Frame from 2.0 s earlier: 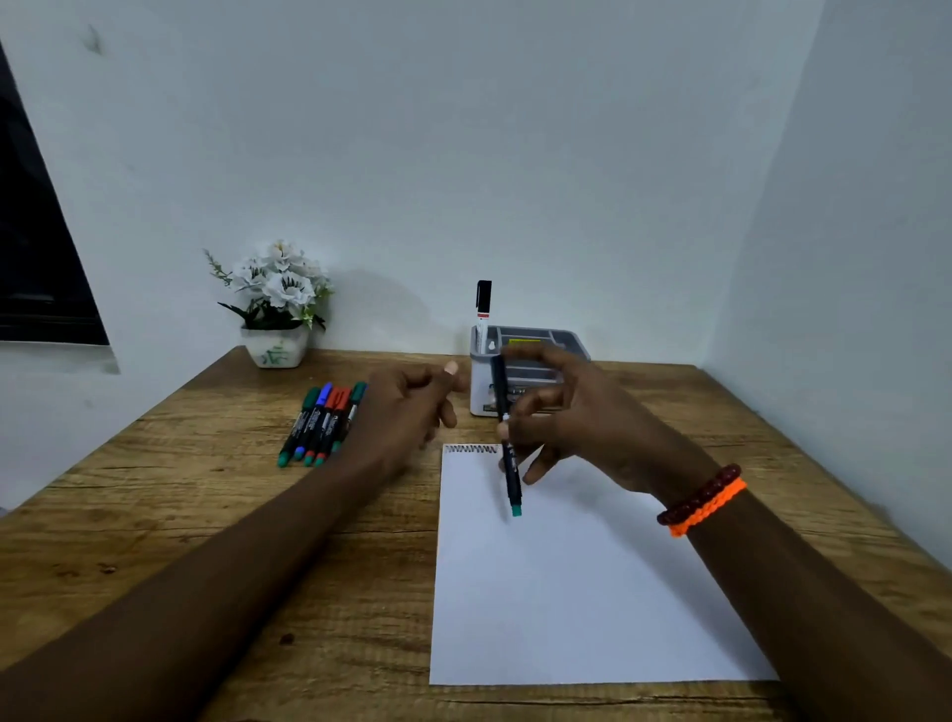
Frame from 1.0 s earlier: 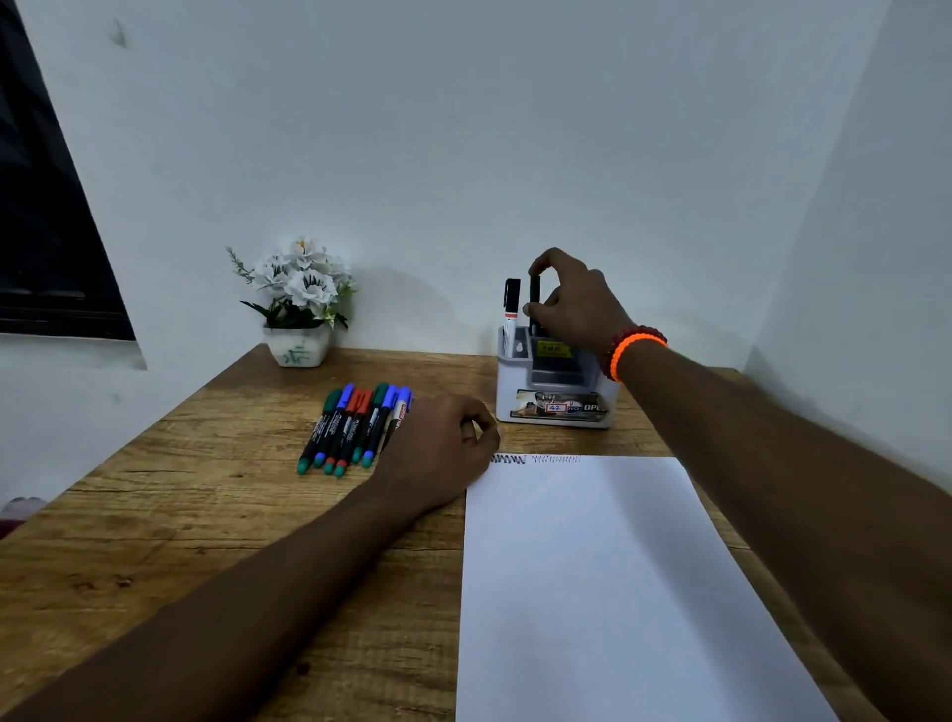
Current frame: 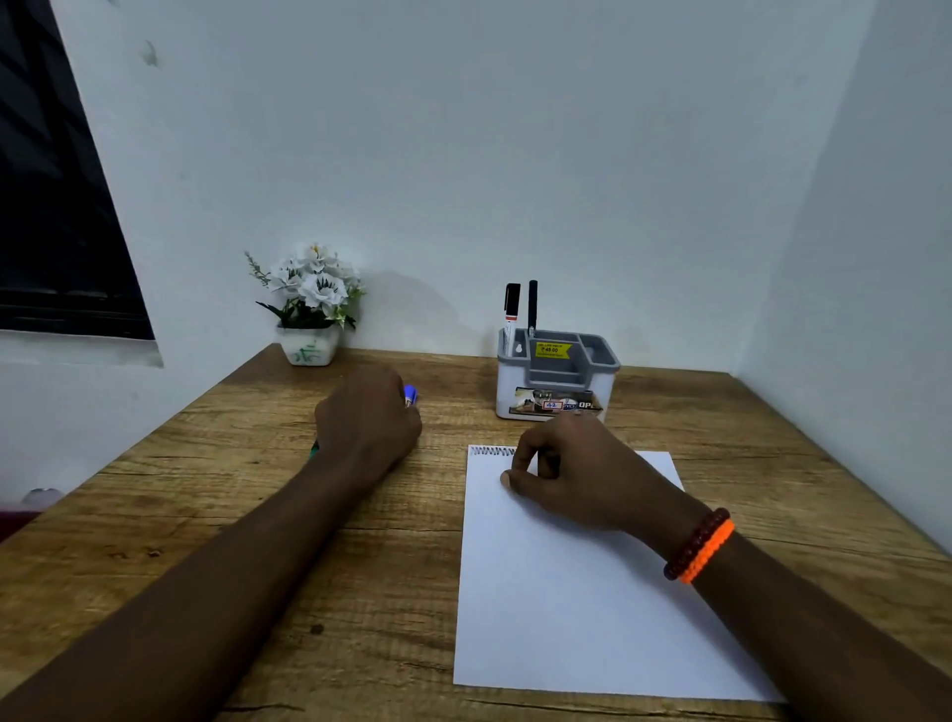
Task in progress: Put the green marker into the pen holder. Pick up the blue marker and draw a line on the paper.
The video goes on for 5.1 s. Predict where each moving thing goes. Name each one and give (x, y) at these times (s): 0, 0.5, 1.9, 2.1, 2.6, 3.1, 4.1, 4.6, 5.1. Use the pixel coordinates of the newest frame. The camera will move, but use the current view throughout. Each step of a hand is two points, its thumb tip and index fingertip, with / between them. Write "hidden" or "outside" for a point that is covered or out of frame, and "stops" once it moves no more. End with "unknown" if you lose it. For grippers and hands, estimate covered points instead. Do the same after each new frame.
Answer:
thick blue marker: (408, 402) (417, 409) (551, 434) (548, 422) (536, 420) (618, 420) (636, 422) (630, 425) (628, 426)
thick blue marker cap: (409, 393) (423, 400) (515, 385) (514, 379) (507, 397) hidden hidden hidden hidden
left hand: (412, 400)/(400, 401) (426, 403)/(399, 402) (499, 377)/(504, 382) (505, 377)/(509, 373) (497, 380)/(499, 368) (515, 430)/(533, 435) (545, 473)/(541, 453) stops
right hand: (504, 476)/(522, 482) (502, 475)/(518, 483) (529, 398)/(508, 419) (528, 392)/(510, 413) (523, 402)/(515, 433) (601, 382)/(580, 373) (593, 430)/(604, 451) (588, 433)/(597, 454) (584, 438)/(596, 455)

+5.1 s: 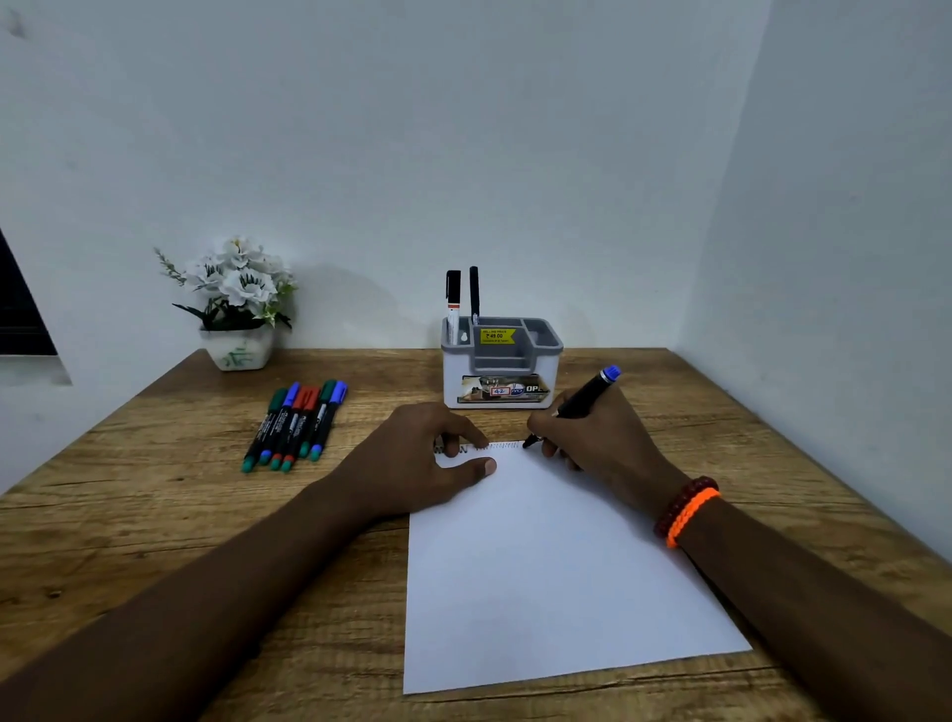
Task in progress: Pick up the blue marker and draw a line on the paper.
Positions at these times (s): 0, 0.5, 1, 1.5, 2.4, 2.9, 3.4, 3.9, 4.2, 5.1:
thick blue marker: (574, 405) (575, 404) (579, 402) (583, 403) (592, 400) (595, 401) (598, 399) (602, 400) (606, 399) (637, 374)
left hand: (494, 459)/(490, 439) (493, 460)/(489, 438) (493, 459)/(489, 438) (492, 458)/(490, 437) (492, 457)/(490, 438) (491, 458)/(489, 437) (491, 458)/(489, 438) (492, 457)/(490, 436) (492, 457)/(490, 438) (433, 412)/(478, 395)
right hand: (533, 421)/(546, 436) (536, 419)/(548, 437) (536, 418)/(551, 432) (538, 415)/(556, 432) (546, 414)/(565, 432) (550, 411)/(571, 430) (555, 409)/(573, 428) (558, 409)/(574, 428) (561, 407)/(580, 430) (591, 379)/(590, 385)

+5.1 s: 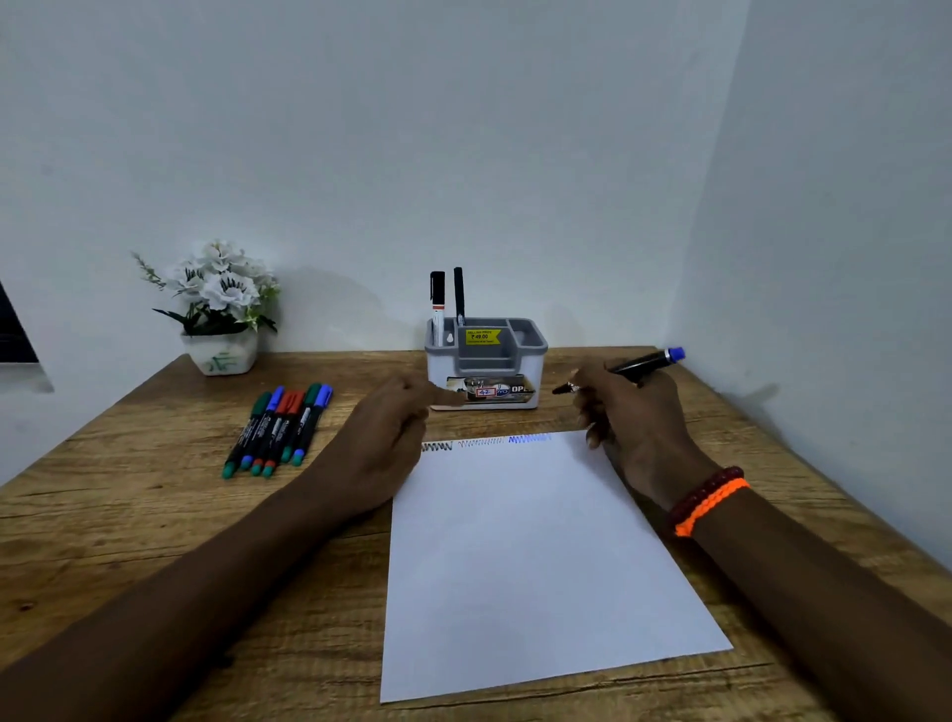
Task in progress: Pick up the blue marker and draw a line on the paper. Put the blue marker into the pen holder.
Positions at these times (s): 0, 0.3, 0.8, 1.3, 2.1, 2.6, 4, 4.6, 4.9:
thick blue marker: (622, 372) (571, 380) (534, 389) (523, 394) (488, 391) (497, 418) (515, 309) stops
thick blue marker cap: hidden (426, 398) (437, 395) (447, 402) (422, 385) (499, 352) (515, 281) stops
thin blue marker with green end: (311, 424) (311, 424) (311, 424) (311, 424) (311, 424) (311, 424) (311, 424) (316, 399) (327, 395)
left hand: (417, 413)/(462, 396) (443, 402)/(440, 381) (447, 398)/(453, 386) (455, 410)/(461, 390) (437, 391)/(449, 372) (405, 348)/(431, 397) (455, 419)/(448, 421) (325, 396)/(317, 394) (338, 398)/(316, 406)
right hand: (577, 378)/(575, 384) (548, 374)/(531, 376) (524, 392)/(522, 388) (516, 399)/(510, 395) (505, 379)/(486, 392) (488, 443)/(470, 411) (487, 377)/(504, 394) (462, 469)/(495, 474) (458, 470)/(491, 475)

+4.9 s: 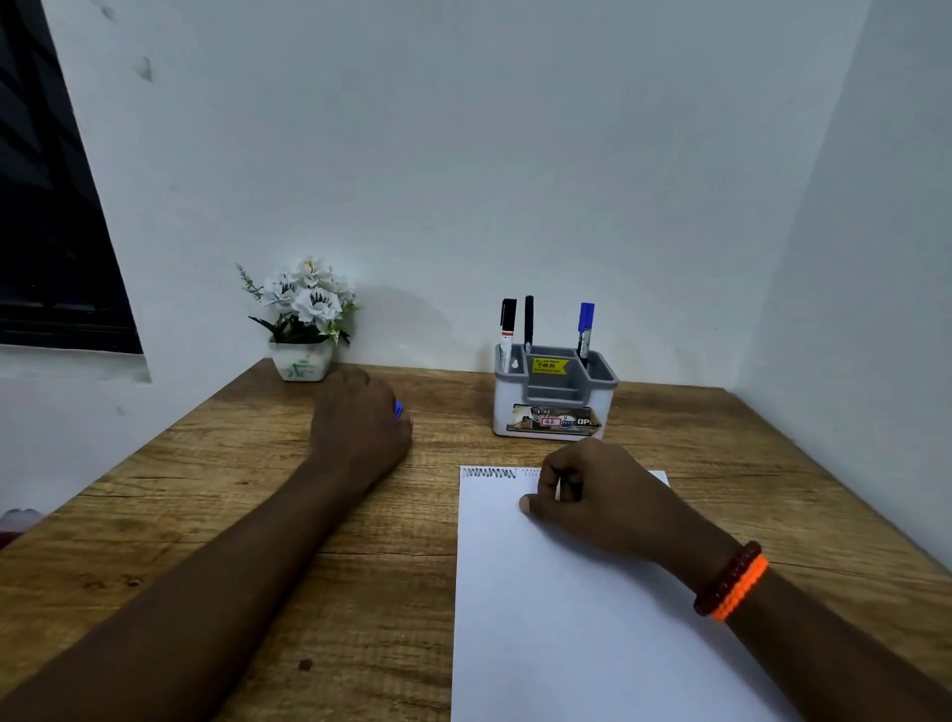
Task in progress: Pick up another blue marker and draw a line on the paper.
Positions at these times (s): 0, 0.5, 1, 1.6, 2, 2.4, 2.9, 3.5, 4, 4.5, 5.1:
thin blue marker with green end: (397, 412) (418, 429) (547, 443) (560, 441) (572, 459) (651, 430) (690, 459) (687, 437) stops
thin blue marker cap: (399, 408) (446, 413) (522, 377) (510, 393) (508, 394) (497, 435) (511, 475) stops
left hand: (406, 415)/(385, 422) (434, 416)/(431, 403) (520, 397)/(530, 399) (522, 404)/(533, 397) (516, 397)/(527, 389) (518, 443)/(528, 438) (554, 498)/(548, 473) stops
right hand: (522, 501)/(556, 510) (527, 489)/(552, 501) (539, 398)/(511, 429) (536, 411)/(532, 454) (531, 421)/(515, 435) (641, 408)/(610, 387) (644, 449)/(631, 448) (635, 449)/(643, 465) stops

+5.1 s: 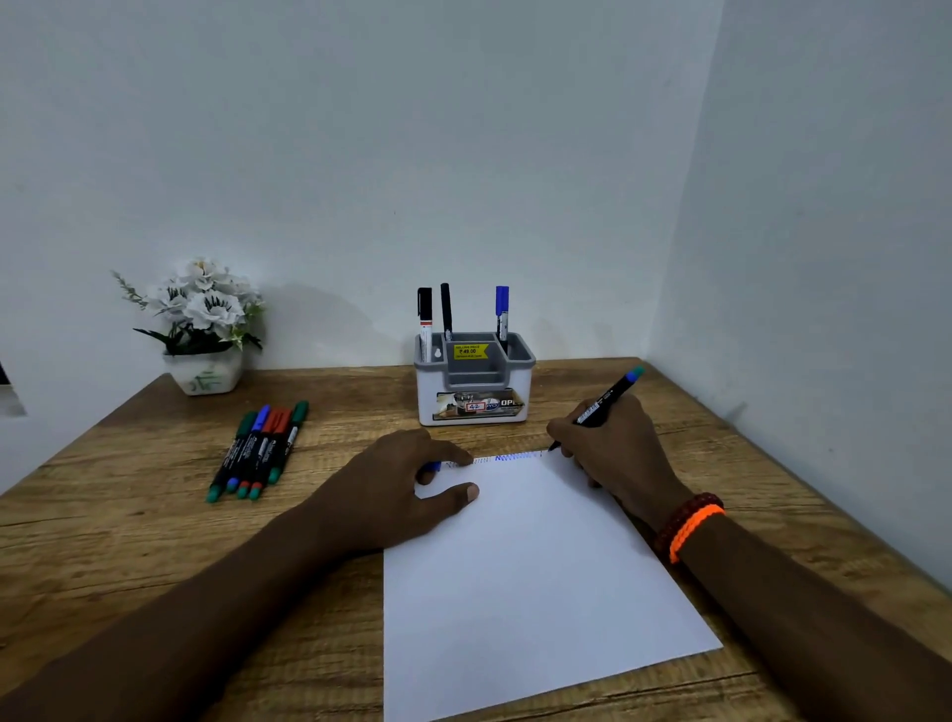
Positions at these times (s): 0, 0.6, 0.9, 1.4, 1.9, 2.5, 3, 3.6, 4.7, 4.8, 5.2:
thin blue marker with green end: (595, 409) (603, 407) (604, 407) (607, 407) (612, 405) (617, 408) (621, 409) (623, 408) (528, 398) (536, 398) (517, 404)
thin blue marker cap: (431, 466) (432, 467) (432, 467) (432, 466) (432, 466) (433, 466) (432, 466) (432, 466) (416, 410) (421, 405) (426, 414)
left hand: (473, 483)/(473, 454) (473, 484)/(473, 453) (473, 483)/(473, 453) (473, 485)/(473, 454) (474, 484)/(474, 453) (475, 486)/(473, 455) (473, 487)/(474, 454) (476, 488)/(472, 455) (426, 414)/(434, 404) (425, 415)/(432, 400) (428, 425)/(437, 406)
right hand: (554, 426)/(564, 437) (562, 427)/(572, 440) (563, 423)/(576, 434) (565, 421)/(580, 432) (568, 419)/(582, 428) (570, 425)/(582, 435) (575, 425)/(587, 435) (577, 422)/(588, 428) (505, 394)/(493, 397) (520, 394)/(511, 397) (509, 396)/(500, 406)

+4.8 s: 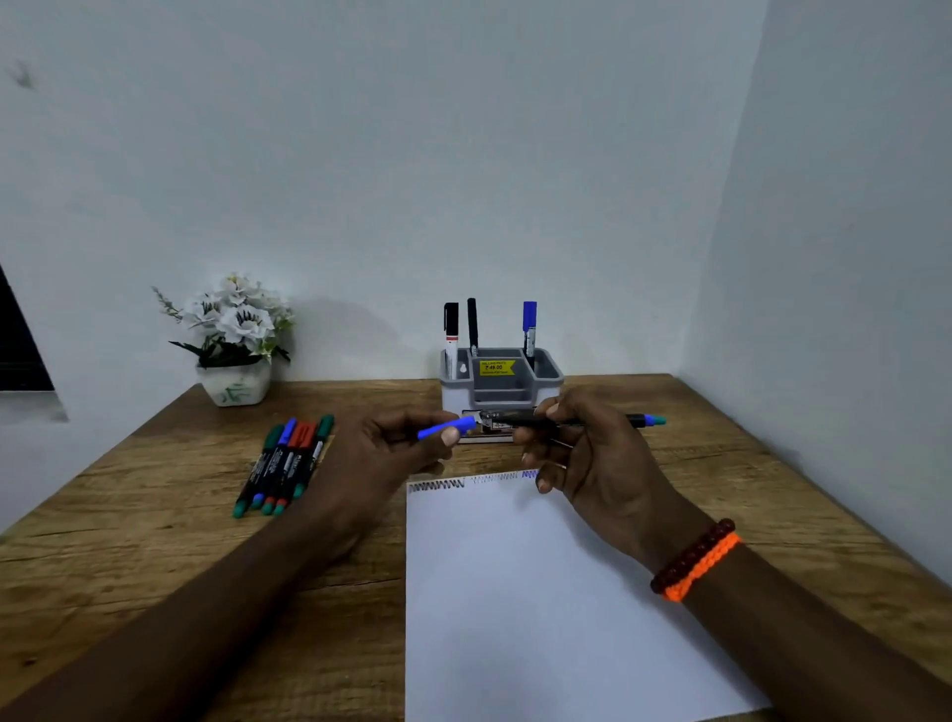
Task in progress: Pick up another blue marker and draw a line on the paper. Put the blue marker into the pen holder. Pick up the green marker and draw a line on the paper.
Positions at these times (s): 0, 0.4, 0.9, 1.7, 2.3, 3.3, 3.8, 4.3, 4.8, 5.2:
thin blue marker with green end: (565, 421) (545, 428) (525, 438) (525, 434) (487, 497) (460, 336) stops
thin blue marker cap: (446, 427) (452, 436) (461, 446) (464, 443) (474, 434) (461, 302) (457, 316) stops
green-capped marker: (312, 454) (312, 454) (312, 454) (312, 454) (312, 454) (312, 454) (312, 454) (324, 427) (354, 434) (343, 450)
left hand: (450, 436)/(457, 420) (453, 446)/(463, 426) (466, 454)/(475, 435) (470, 448)/(480, 433) (434, 418)/(439, 399) (441, 448)/(441, 428) (416, 435)/(412, 427) (345, 438)/(323, 433) (348, 435)/(345, 433) (359, 392)/(366, 401)
right hand: (548, 416)/(539, 420) (537, 419)/(527, 429) (500, 433)/(509, 445) (505, 433)/(505, 437) (482, 513)/(477, 405) (455, 320)/(459, 288) (442, 400)/(453, 403) (431, 489)/(447, 499) (429, 486)/(446, 499) (442, 464)/(456, 480)

